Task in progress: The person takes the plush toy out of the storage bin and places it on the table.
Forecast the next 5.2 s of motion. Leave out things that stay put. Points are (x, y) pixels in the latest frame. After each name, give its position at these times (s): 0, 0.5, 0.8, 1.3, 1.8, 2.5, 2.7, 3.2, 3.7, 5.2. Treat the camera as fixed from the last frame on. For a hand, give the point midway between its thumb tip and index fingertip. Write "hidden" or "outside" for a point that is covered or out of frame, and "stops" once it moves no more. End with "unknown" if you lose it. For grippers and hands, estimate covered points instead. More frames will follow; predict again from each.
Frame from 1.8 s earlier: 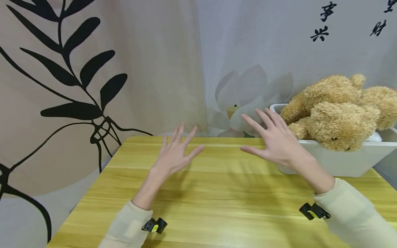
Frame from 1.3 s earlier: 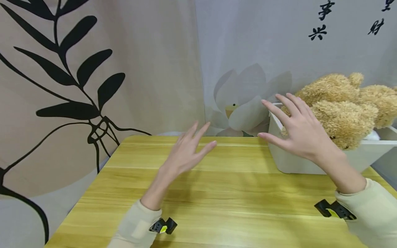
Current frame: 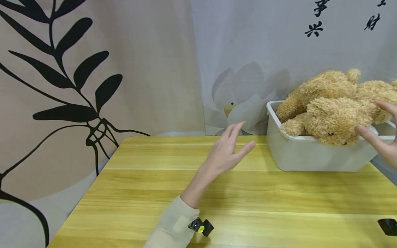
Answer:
white plastic storage bin: (328, 143) (328, 143) (328, 143) (334, 143) (326, 143) (329, 142) (324, 142) (317, 141) (311, 140) (311, 140)
tan teddy bear: (328, 107) (328, 107) (328, 107) (328, 107) (328, 107) (330, 105) (324, 105) (315, 105) (314, 102) (305, 56)
left hand: (246, 132) (260, 129) (267, 126) (288, 120) (311, 115) (332, 120) (324, 119) (313, 116) (314, 112) (272, 50)

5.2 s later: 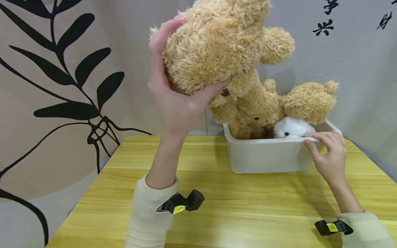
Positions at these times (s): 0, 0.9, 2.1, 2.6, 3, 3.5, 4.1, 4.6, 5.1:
tan teddy bear: (223, 59) (181, 82) (188, 129) (191, 132) (192, 131) (190, 128) stops
left hand: (200, 51) (167, 67) (183, 109) (186, 116) (184, 111) (178, 105) (176, 105) (186, 98) (211, 91)

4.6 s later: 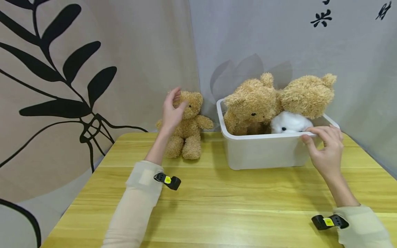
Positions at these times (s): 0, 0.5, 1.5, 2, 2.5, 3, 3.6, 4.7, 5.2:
tan teddy bear: (250, 107) (250, 107) (250, 107) (256, 106) (256, 106) (258, 98) (244, 70) (174, 74) (144, 93)
left hand: (181, 94) (207, 86) (249, 95) (252, 96) (247, 99) (249, 90) (228, 65) (157, 66) (127, 77)

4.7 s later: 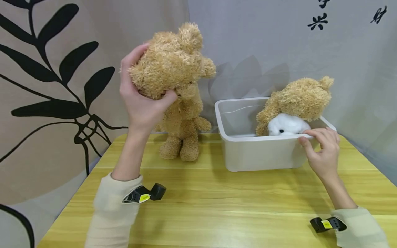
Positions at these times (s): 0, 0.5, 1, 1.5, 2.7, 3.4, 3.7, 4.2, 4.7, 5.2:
tan teddy bear: (172, 76) (142, 94) (132, 115) (129, 125) (131, 133) (133, 131) stops
left hand: (155, 67) (125, 78) (116, 90) (109, 102) (121, 109) (127, 127) (131, 133) (127, 129) (131, 129) (125, 127)

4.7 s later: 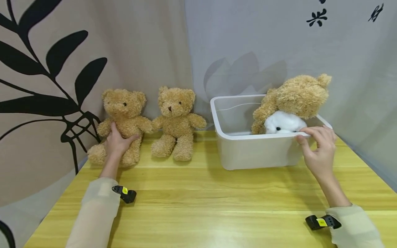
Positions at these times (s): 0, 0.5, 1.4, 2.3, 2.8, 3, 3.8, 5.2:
tan teddy bear: (293, 101) (293, 101) (293, 101) (293, 101) (293, 101) (293, 101) (300, 99) (279, 99)
left hand: (122, 127) (115, 125) (146, 113) (212, 113) (242, 114) (251, 115) (285, 98) (273, 94)

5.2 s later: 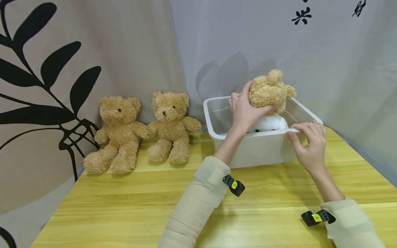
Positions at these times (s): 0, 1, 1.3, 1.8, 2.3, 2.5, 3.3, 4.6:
tan teddy bear: (270, 97) (277, 91) (273, 85) (254, 77) (221, 79) (206, 79) (160, 100) (100, 151)
left hand: (262, 93) (265, 94) (257, 96) (228, 93) (196, 93) (180, 92) (131, 103) (71, 121)

